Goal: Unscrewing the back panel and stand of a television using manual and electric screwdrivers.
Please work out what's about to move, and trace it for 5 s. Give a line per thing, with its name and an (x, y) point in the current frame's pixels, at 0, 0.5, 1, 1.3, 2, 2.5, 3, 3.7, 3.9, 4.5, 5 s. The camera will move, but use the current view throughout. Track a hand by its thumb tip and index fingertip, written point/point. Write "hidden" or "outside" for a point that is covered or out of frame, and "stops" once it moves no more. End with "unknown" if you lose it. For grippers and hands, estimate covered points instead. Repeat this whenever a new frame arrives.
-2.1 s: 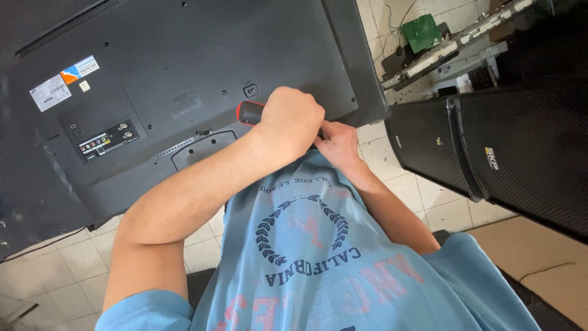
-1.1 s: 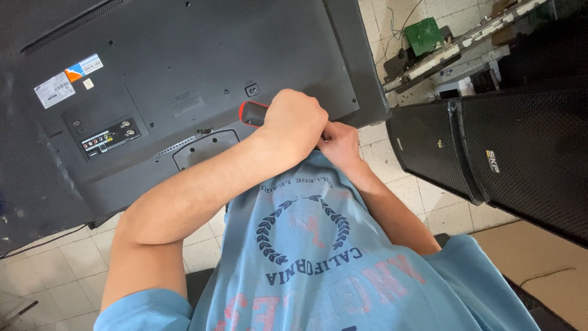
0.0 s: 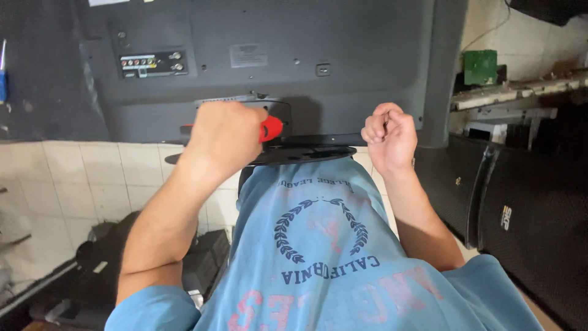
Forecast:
red and black electric screwdriver: (263, 130) (233, 126) (228, 126) (232, 118) (228, 126) (213, 126) (257, 133) (212, 133) (211, 132) (238, 137) (239, 117)
bunch of small black screws: (385, 123) (359, 116) hidden hidden hidden hidden hidden hidden hidden hidden hidden
left hand: (248, 137)/(247, 135) (268, 136)/(272, 149) (271, 132)/(273, 145) (274, 130)/(274, 141) (274, 132)/(277, 139) (273, 118)/(269, 135) (240, 135)/(239, 144) (264, 124)/(261, 144) (262, 122)/(259, 146) (250, 132)/(252, 139) (227, 117)/(228, 121)
right hand: (392, 113)/(381, 113) (376, 93)/(360, 112) (342, 106)/(334, 107) (313, 112)/(312, 105) (300, 120)/(296, 108) (299, 129)/(293, 117) (293, 134)/(291, 116) stops

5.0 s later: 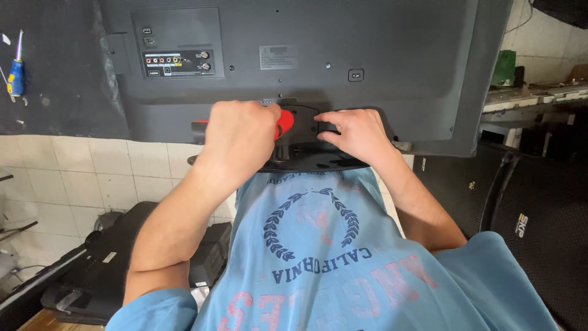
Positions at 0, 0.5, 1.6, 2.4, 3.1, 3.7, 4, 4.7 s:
red and black electric screwdriver: (274, 124) (222, 127) (224, 115) (228, 118) (225, 123) (222, 122) (219, 125) (224, 135)
left hand: (262, 125)/(263, 128) (276, 118)/(273, 131) (284, 113)/(277, 129) (290, 114)/(282, 128) (292, 115)/(283, 131) (287, 111)/(280, 127) (279, 119)/(273, 132) (207, 145)/(212, 137)

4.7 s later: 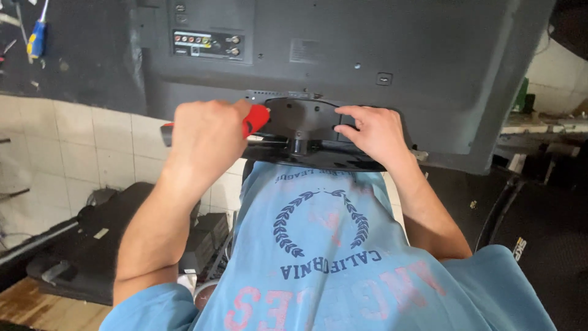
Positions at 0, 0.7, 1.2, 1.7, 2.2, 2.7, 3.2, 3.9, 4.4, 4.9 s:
red and black electric screwdriver: (250, 121) (211, 113) (222, 106) (216, 104) (215, 106) (214, 107) (214, 108) (264, 119) (264, 141) (246, 136)
left hand: (232, 129)/(238, 122) (267, 110)/(264, 114) (282, 107)/(277, 123) (283, 94)/(268, 121) (281, 89)/(269, 118) (280, 95)/(268, 119) (278, 100)/(268, 119) (247, 122)/(249, 125) (237, 154)/(255, 134) (228, 144)/(236, 134)
right hand: (341, 127)/(339, 110) (340, 125)/(337, 109) (338, 126)/(337, 109) (338, 126)/(335, 110) (339, 126)/(336, 110) (339, 126)/(337, 110) (339, 127)/(336, 110) (340, 126)/(336, 110) (295, 123)/(290, 112) (338, 102)/(345, 106)

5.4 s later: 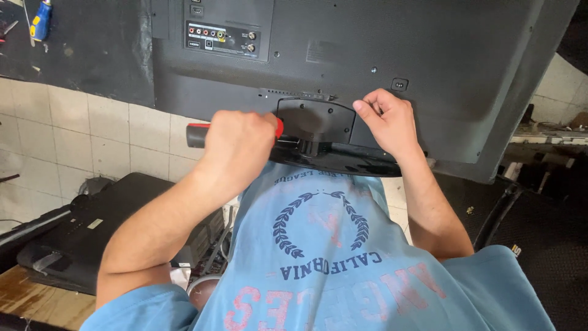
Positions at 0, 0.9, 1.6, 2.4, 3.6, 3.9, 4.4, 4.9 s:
red and black electric screwdriver: (239, 132) (219, 113) (207, 132) (268, 131) (267, 131) (266, 131) (263, 133) (231, 121)
bunch of small black screws: hidden (396, 144) (406, 116) (388, 131) (384, 133) (384, 131) (383, 132) hidden
left hand: (249, 134)/(257, 138) (243, 125)/(247, 140) (260, 124)/(262, 137) (248, 127)/(249, 141) (242, 126)/(246, 140) (243, 127)/(245, 139) (242, 130)/(244, 140) (217, 136)/(225, 115)
right hand: (358, 104)/(365, 112) (424, 132)/(416, 121) (432, 94)/(417, 98) (409, 112)/(397, 115) (403, 113)/(392, 117) (402, 112)/(391, 116) (400, 112)/(389, 116) (318, 168)/(331, 153)

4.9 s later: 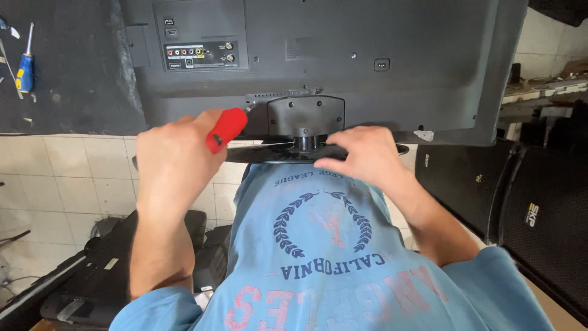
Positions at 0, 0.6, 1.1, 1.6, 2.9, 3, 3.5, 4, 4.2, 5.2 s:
red and black electric screwdriver: (224, 131) (179, 146) (186, 140) (185, 132) (83, 67) stops
blue and yellow manual screwdriver: (26, 65) (26, 65) (26, 65) (26, 65) (155, 89) (202, 106) (268, 116) (303, 110) (303, 111) (308, 108)
left hand: (213, 147)/(216, 125) (185, 163)/(168, 132) (192, 157)/(180, 128) (192, 150)/(178, 120) (160, 92)/(134, 77) (207, 107)/(184, 86) (278, 115)/(270, 107) (314, 109)/(308, 101) (315, 111)/(309, 102) (320, 109)/(315, 100)
right hand: (318, 161)/(329, 143) (317, 164)/(334, 155) (315, 165)/(333, 155) (318, 165)/(334, 155) (302, 167)/(320, 152) (303, 167)/(320, 152) (311, 166)/(324, 154) (324, 160)/(335, 153) (333, 156)/(342, 152) (350, 116)/(353, 117)

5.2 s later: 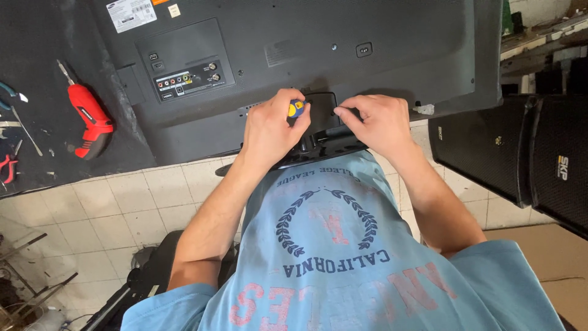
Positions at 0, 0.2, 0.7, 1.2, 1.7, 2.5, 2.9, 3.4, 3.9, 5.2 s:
blue and yellow manual screwdriver: (297, 109) (297, 108) (317, 102) (312, 93) (311, 95) (295, 96) (298, 107) (297, 98) (298, 94) (302, 93)
left hand: (308, 107)/(301, 99) (307, 106)/(300, 98) (316, 105)/(307, 98) (309, 97)/(296, 110) (303, 99)/(289, 109) (311, 101)/(306, 99) (305, 107)/(312, 103) (309, 101)/(303, 100) stops
right hand: (340, 107)/(344, 107) (335, 105)/(338, 103) (297, 104)/(302, 96) (308, 98)/(290, 76) (291, 106)/(288, 76) (324, 157)/(331, 142) (321, 161)/(336, 153) stops

